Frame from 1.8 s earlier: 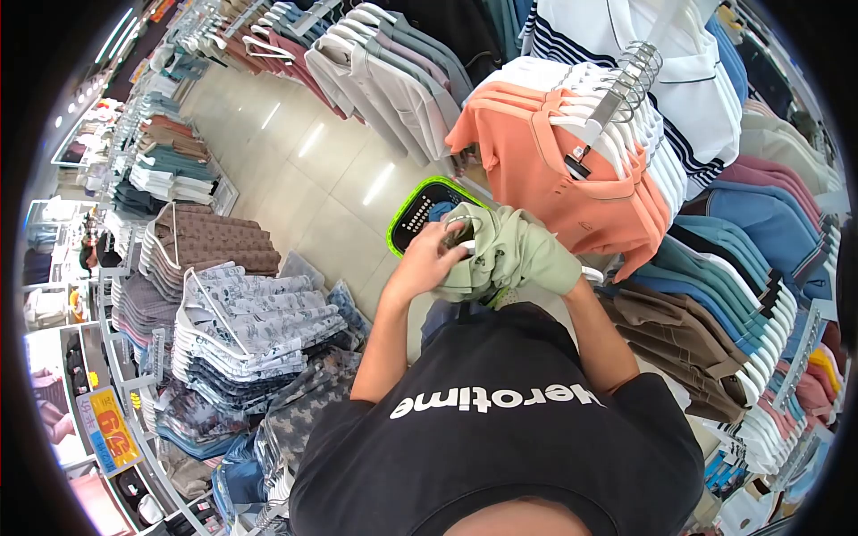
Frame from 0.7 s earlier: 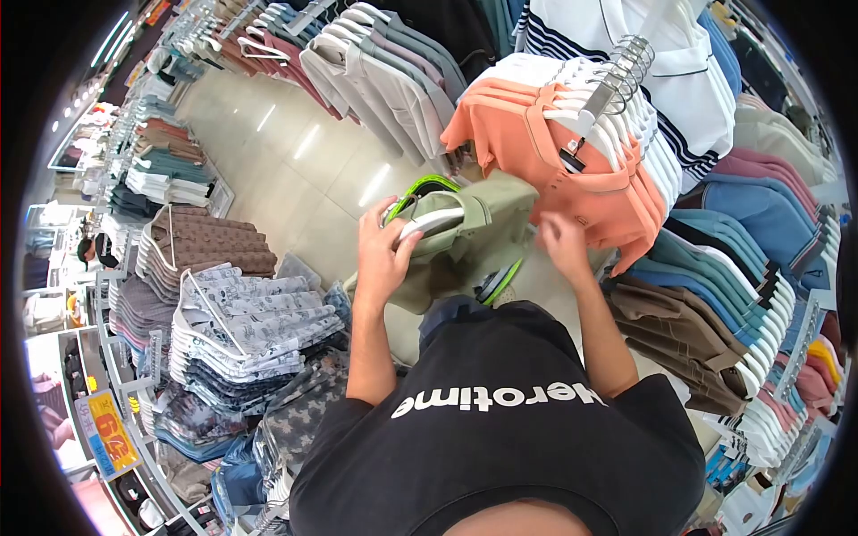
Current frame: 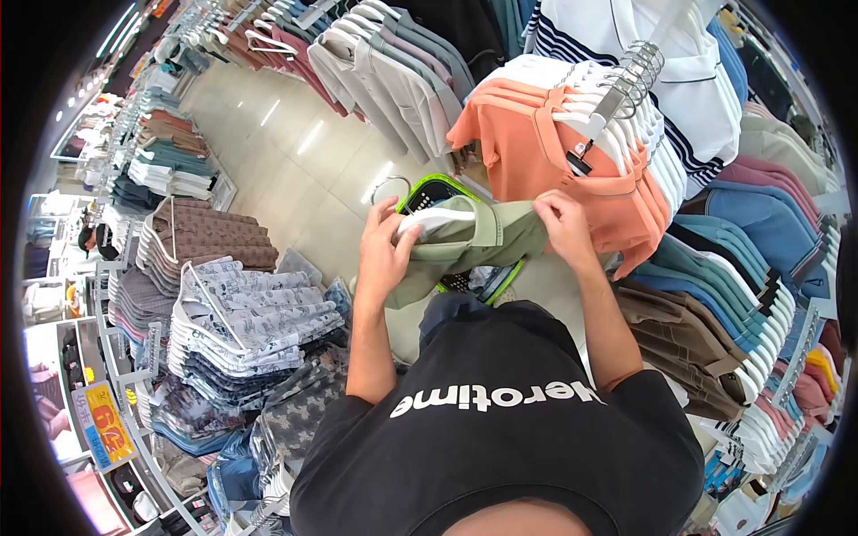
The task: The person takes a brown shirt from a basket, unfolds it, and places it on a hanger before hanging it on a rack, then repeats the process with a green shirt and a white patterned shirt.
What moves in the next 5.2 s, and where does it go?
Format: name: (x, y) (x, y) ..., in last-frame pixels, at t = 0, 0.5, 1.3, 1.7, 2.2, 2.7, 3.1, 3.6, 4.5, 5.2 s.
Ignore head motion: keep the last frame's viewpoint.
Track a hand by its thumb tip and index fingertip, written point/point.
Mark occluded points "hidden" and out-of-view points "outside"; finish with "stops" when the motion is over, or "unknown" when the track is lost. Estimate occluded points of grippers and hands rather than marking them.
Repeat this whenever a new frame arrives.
green polo shirt: (472, 239) (470, 228) (484, 234) (490, 240) (548, 225) (565, 215) (560, 211) (555, 208) (543, 189) (543, 189)
white plastic hanger: (429, 218) (415, 203) (505, 171) (520, 191) (588, 156) (586, 142) (588, 150) stops
left hand: (417, 228)/(411, 220) (407, 214)/(401, 210) (385, 234)/(386, 222) (384, 198)/(384, 188) (488, 162)/(488, 143) (551, 146)/(545, 113) (542, 136)/(541, 111) (544, 140)/(537, 118) (437, 261)/(431, 246) (410, 292)/(408, 287)
right hand: (535, 206)/(537, 211) (557, 211)/(558, 203) (579, 207)/(579, 190) (594, 233)/(594, 216) (639, 228)/(644, 216) (630, 221)/(635, 217) (620, 240)/(621, 240) (563, 230)/(563, 231) (505, 223)/(508, 224) (481, 261)/(491, 254)

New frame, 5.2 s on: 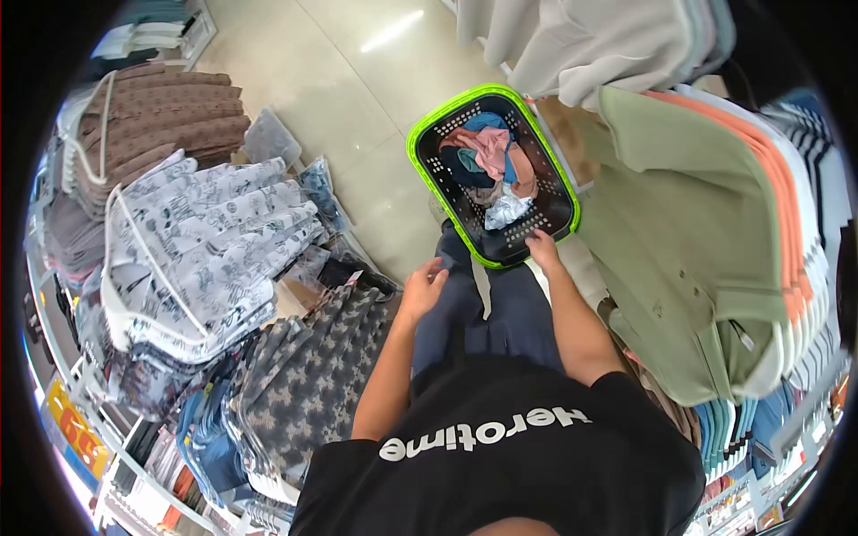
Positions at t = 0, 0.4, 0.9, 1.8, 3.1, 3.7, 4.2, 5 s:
white patterned shirt: (507, 209) (507, 209) (500, 198) (477, 228) (329, 290) (264, 318) (232, 313) (195, 248)
left hand: (444, 272)/(439, 257) (446, 249)/(440, 241) (451, 197)/(421, 180) (453, 215)/(464, 225) (270, 363)/(286, 328) (216, 407)/(219, 408) (197, 383)/(192, 386) (160, 325)/(164, 326)
right hand: (529, 236)/(539, 227) (526, 236)/(544, 240) (493, 199)/(507, 188) (473, 252)/(471, 252) (326, 361)/(307, 337) (212, 349)/(220, 337) (174, 353)/(177, 348) (123, 262)/(126, 275)

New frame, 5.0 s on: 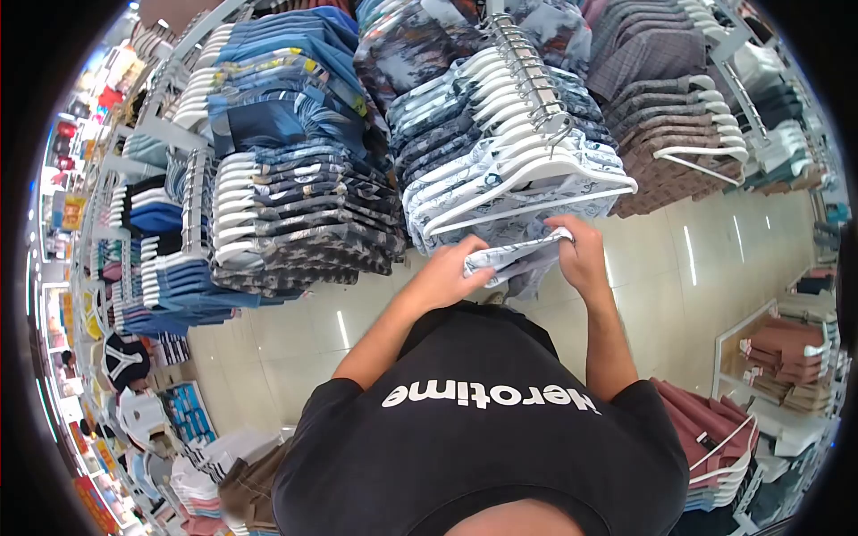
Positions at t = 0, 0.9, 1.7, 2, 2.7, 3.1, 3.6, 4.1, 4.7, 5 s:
white patterned shirt: (517, 260) (486, 251) (479, 263) (547, 253) (571, 252) (566, 251) (574, 279) (583, 272) (626, 257) (624, 268)
white plastic hanger: (543, 170) (543, 170) (655, 214) (612, 241) (608, 248) (627, 242) (631, 276) (632, 275) (645, 249) (650, 238)
left hand: (480, 263)/(476, 254) (506, 279)/(510, 270) (493, 269)/(505, 262) (567, 261)/(581, 262) (583, 244)/(591, 242) (581, 260)/(592, 250) (563, 293)/(587, 284) (584, 280)/(594, 272) (632, 252)/(635, 238) (638, 285)/(635, 263)
right hand: (564, 237)/(551, 223) (521, 205)/(519, 191) (674, 213)/(651, 203) (599, 255)/(590, 238) (587, 272)/(581, 263) (598, 257)/(590, 241) (604, 275)/(599, 264) (601, 283)/(596, 275) (639, 271)/(633, 261) (644, 254)/(642, 255)

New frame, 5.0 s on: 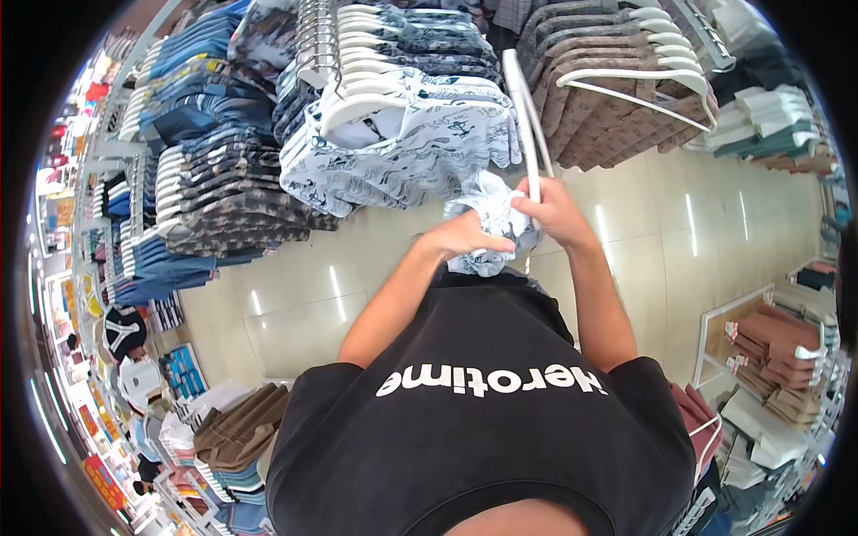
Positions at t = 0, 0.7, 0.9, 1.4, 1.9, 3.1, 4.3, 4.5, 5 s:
white patterned shirt: (491, 218) (467, 229) (475, 225) (493, 211) (487, 215) (505, 208) (464, 222) (486, 212) (493, 197)
white plastic hanger: (532, 181) (551, 184) (551, 172) (549, 162) (544, 166) (551, 146) (517, 199) (523, 184) (566, 157)
left hand: (510, 239)/(517, 212) (452, 205)/(477, 201) (486, 208)/(496, 209) (486, 233)/(482, 226) (486, 224)/(483, 217) (476, 200)/(479, 191) (507, 209)/(504, 188) (437, 196)/(425, 175) (428, 189)/(429, 176)
right hand: (515, 200)/(518, 202) (525, 184)/(525, 188) (523, 166)/(516, 175) (529, 157)/(494, 159) (518, 172)/(492, 176) (540, 198)/(528, 188) (522, 205)/(507, 183) (530, 196)/(520, 178) (583, 174)/(578, 162)

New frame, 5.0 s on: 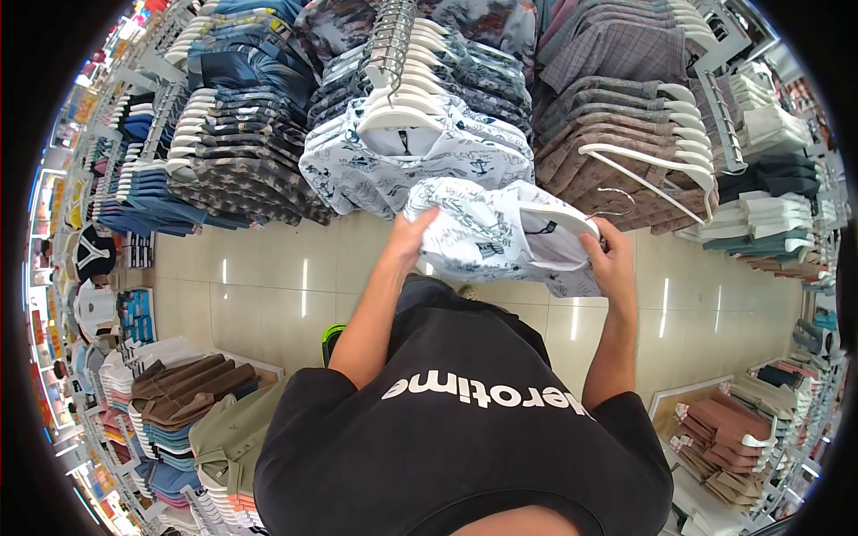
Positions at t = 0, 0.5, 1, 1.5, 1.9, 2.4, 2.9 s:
white patterned shirt: (493, 237) (495, 223) (515, 231) (521, 247) (502, 247) (436, 213) (408, 184)
white plastic hanger: (570, 218) (597, 210) (587, 210) (559, 216) (514, 203) (420, 141) (391, 122)
left hand: (436, 212)/(439, 201) (392, 215)/(384, 220) (439, 211)/(435, 204) (498, 221)/(487, 205) (461, 221)/(438, 219) (366, 180)/(358, 171) (340, 156)/(335, 144)
right hand: (581, 238)/(579, 226) (606, 225)/(605, 220) (599, 230)/(599, 222) (579, 236)/(580, 215) (558, 240)/(559, 231) (490, 172)/(495, 161) (449, 151)/(456, 142)

